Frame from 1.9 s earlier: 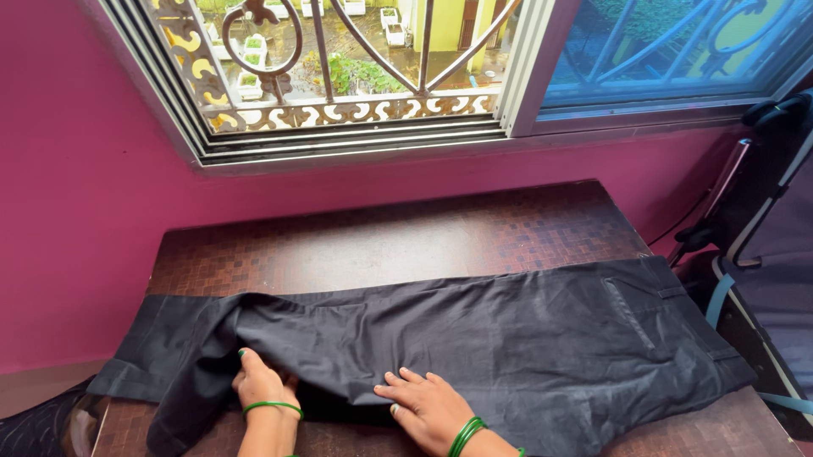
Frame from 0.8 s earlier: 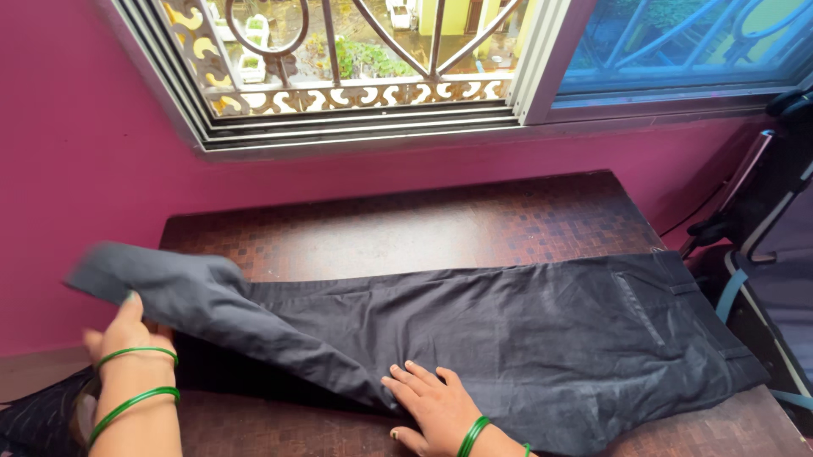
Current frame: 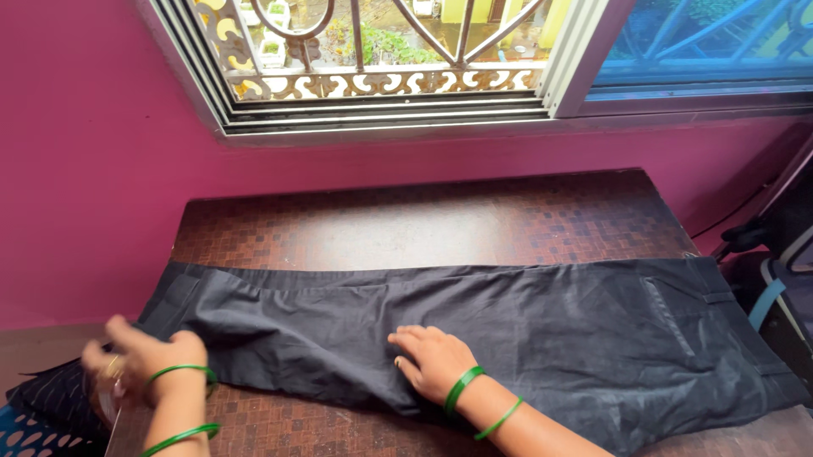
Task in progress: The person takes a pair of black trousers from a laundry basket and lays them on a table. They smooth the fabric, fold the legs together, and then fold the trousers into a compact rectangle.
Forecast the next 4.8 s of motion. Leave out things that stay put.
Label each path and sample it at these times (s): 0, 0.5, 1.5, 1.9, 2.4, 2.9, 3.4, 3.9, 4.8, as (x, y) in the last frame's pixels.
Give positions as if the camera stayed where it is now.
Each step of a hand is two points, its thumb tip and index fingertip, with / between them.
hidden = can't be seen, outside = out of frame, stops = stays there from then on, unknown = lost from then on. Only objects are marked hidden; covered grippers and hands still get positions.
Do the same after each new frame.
black trousers: (476, 338) (470, 344) (458, 349) (459, 347) (461, 351) (458, 350) (462, 352) (459, 343) (465, 338)
left hand: (169, 337)/(119, 327) (287, 302)/(291, 288) (356, 310)/(357, 292) (376, 288)/(374, 276) (377, 287)/(377, 279) (374, 288)/(374, 275) (368, 278)/(367, 281) (406, 302)/(400, 298) (433, 349)/(429, 304)
right hand: (399, 361)/(393, 336) (420, 293)/(415, 281) (470, 302)/(463, 290) (491, 278)/(490, 271) (503, 285)/(502, 275) (510, 274)/(511, 267) (517, 268)/(520, 274) (497, 293)/(500, 285) (456, 349)/(466, 307)

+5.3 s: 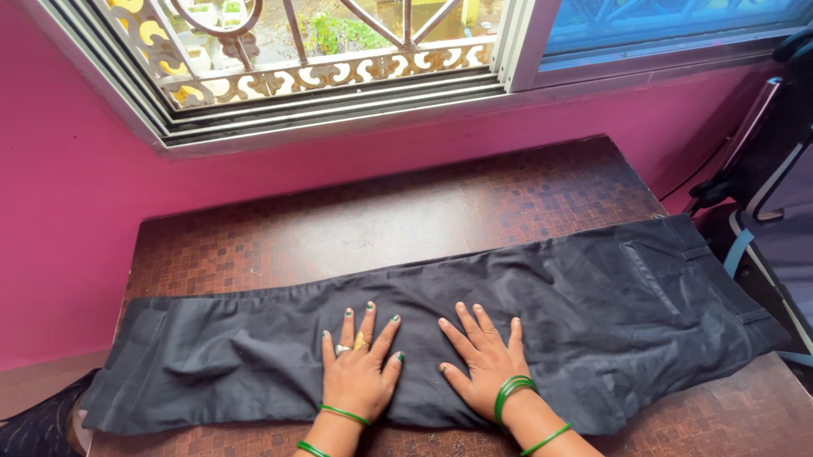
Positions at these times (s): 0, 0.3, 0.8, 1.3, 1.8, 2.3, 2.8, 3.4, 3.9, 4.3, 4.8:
black trousers: (457, 338) (479, 357) (482, 364) (486, 359) (500, 352) (507, 348) (504, 353) (473, 364) (454, 375) (451, 376) (443, 374)
left hand: (398, 356)/(396, 314) (420, 384)/(416, 343) (390, 399)/(385, 359) (320, 395)/(291, 360) (318, 390)/(293, 355) (318, 388)/(294, 351) (319, 387)/(294, 352) (308, 389)/(292, 356) (199, 384)/(190, 359) (204, 387)/(190, 370) (184, 379)/(172, 371)
right hand: (444, 369)/(442, 318) (482, 386)/(472, 335) (453, 376)/(450, 324) (392, 375)/(388, 321) (392, 370)/(389, 318) (395, 370)/(391, 316) (395, 371)/(392, 317) (355, 385)/(363, 333) (305, 375)/(304, 336) (301, 349)/(297, 336) (239, 372)/(245, 350)

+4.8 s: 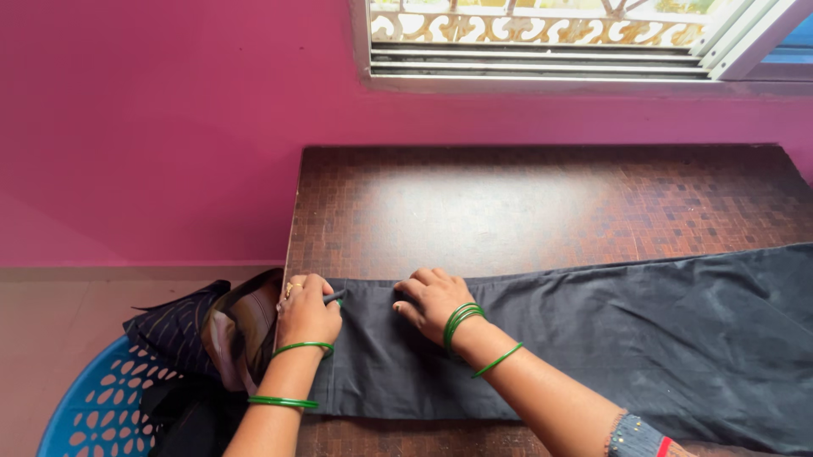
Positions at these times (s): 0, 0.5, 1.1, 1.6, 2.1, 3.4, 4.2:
black trousers: (610, 350) (601, 348) (593, 343) (591, 342) (599, 343) (590, 346) (588, 339)
left hand: (335, 302)/(326, 292) (330, 291)/(317, 281) (328, 287)/(322, 287) (323, 308)/(318, 293) (320, 312)/(319, 304) (367, 298)/(360, 285) (359, 287)/(350, 258)
right hand: (398, 306)/(400, 288) (346, 310)/(350, 290) (331, 297)/(336, 285) (328, 284)/(331, 272) (432, 283)/(438, 274) (449, 278)/(442, 278) (436, 280)/(436, 266)

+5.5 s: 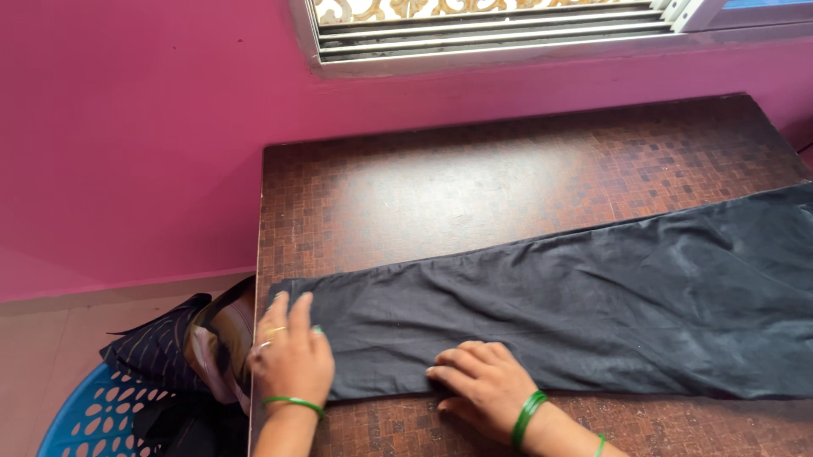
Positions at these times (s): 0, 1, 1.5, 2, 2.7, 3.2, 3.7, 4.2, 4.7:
black trousers: (591, 315) (586, 320) (580, 334) (567, 342) (567, 341) (567, 331) (567, 336) (575, 331) (578, 329)
left hand: (319, 334)/(305, 299) (271, 361)/(250, 354) (255, 390)/(223, 357) (397, 354)/(384, 305) (438, 371)/(427, 315) (453, 380)/(447, 322) (448, 382)/(440, 325) (531, 345)/(501, 291) (552, 321)/(521, 274)
right hand: (446, 400)/(434, 368) (368, 380)/(338, 347) (417, 434)/(386, 405) (438, 348)/(428, 305) (506, 275)/(500, 267) (498, 257)/(496, 255) (493, 317)/(487, 274) (548, 287)/(541, 261) (572, 250)/(575, 246)

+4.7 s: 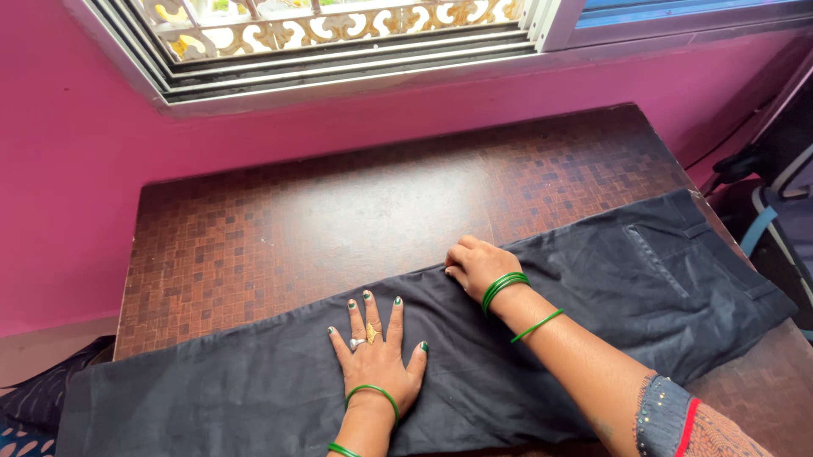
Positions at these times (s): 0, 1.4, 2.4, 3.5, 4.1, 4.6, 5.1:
black trousers: (451, 350) (467, 332) (470, 317) (490, 306) (483, 315) (459, 324) (448, 341)
left hand: (421, 346)/(394, 299) (488, 320)/(460, 271) (566, 300)/(534, 247) (560, 293)/(538, 245) (537, 335)/(522, 288) (469, 338)/(447, 294) (468, 345)/(445, 298)
right hand: (448, 269)/(453, 264) (524, 230)/(530, 227) (607, 216)/(601, 212) (587, 294)/(600, 251) (537, 333)/(552, 288) (596, 311)/(624, 272) (486, 353)/(493, 302)

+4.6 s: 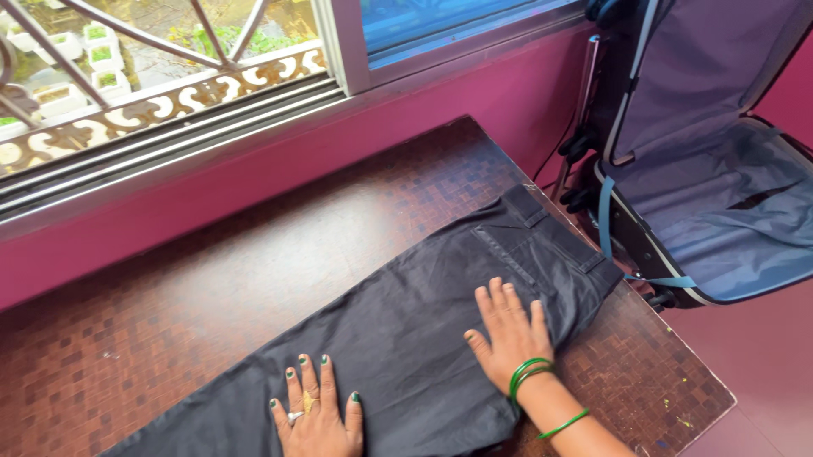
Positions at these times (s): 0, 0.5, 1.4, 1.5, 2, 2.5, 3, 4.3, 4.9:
black trousers: (337, 387) (328, 411) (336, 416) (344, 410) (371, 405) (378, 407) (361, 421) outside outside
left hand: (356, 396)/(322, 358) (352, 406)/(321, 363) (270, 450)/(236, 413) (283, 453)/(245, 415) (321, 451)/(276, 417) outside/(250, 433) outside outside outside
right hand: (468, 331)/(484, 286) (365, 412)/(365, 355) (393, 405)/(384, 352) (405, 402)/(392, 349) (433, 374)/(426, 324) (316, 444)/(318, 380) outside/(288, 400) outside outside

